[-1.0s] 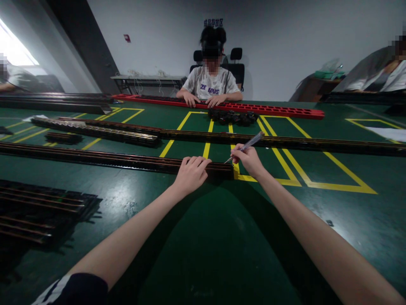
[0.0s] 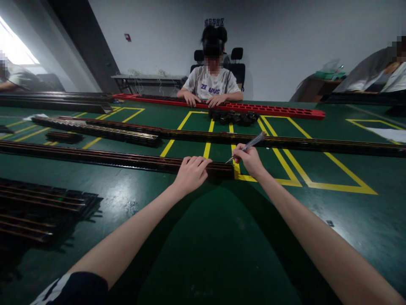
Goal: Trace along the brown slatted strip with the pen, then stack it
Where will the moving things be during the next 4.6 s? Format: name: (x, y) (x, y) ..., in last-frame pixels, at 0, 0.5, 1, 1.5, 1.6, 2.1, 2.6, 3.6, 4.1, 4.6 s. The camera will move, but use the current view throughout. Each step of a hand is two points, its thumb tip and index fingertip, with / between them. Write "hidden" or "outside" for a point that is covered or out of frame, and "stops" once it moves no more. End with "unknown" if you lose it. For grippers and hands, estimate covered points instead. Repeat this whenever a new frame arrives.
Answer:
brown slatted strip: (104, 158) (104, 158) (104, 158) (104, 158) (104, 158) (102, 158) (92, 158) (82, 157) (78, 160) (69, 164)
silver-purple pen: (247, 147) (248, 146) (249, 147) (252, 146) (253, 146) (255, 147) (259, 149) (221, 172) (221, 176) (223, 180)
left hand: (205, 169)/(211, 162) (205, 169)/(211, 162) (205, 169)/(211, 162) (205, 169)/(211, 162) (205, 169)/(211, 162) (205, 169)/(206, 160) (207, 168)/(205, 161) (195, 158)/(194, 163) (194, 161)/(194, 167) (195, 164)/(193, 170)
right hand: (232, 151)/(234, 156) (234, 150)/(236, 156) (234, 150)/(236, 156) (237, 149)/(239, 156) (238, 149)/(241, 156) (241, 148)/(242, 156) (247, 145)/(247, 154) (214, 168)/(217, 170) (218, 174)/(214, 170) (217, 174)/(215, 173)

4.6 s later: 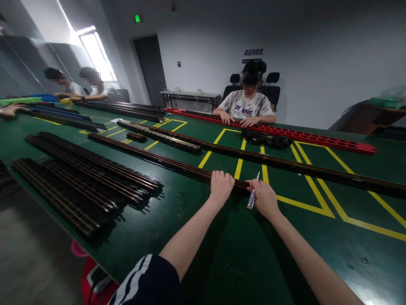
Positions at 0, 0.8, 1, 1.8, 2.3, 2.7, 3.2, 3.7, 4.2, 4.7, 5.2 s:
brown slatted strip: (152, 158) (136, 161) (130, 160) (113, 156) (112, 156) (111, 156) (136, 163) (146, 167) (174, 174) (194, 180) (225, 188)
silver-purple pen: (253, 193) (233, 196) (223, 196) (196, 197) (211, 215) (240, 229) (251, 219) (244, 213) (253, 212) (285, 205) (254, 207)
left hand: (231, 175)/(227, 180) (212, 178)/(210, 181) (203, 177)/(202, 180) (172, 172)/(173, 174) (178, 174)/(179, 175) (200, 190)/(203, 185) (233, 197)/(244, 189) (209, 182)/(208, 180) (231, 193)/(237, 186) (207, 178)/(208, 177) (241, 190)/(244, 187)
right hand: (249, 187)/(246, 186) (228, 191)/(230, 191) (219, 189)/(221, 190) (193, 190)/(191, 184) (208, 208)/(207, 204) (246, 225)/(236, 217) (258, 218)/(247, 213) (239, 209)/(240, 208) (244, 204)/(250, 205) (278, 197)/(279, 202) (253, 199)/(252, 196)

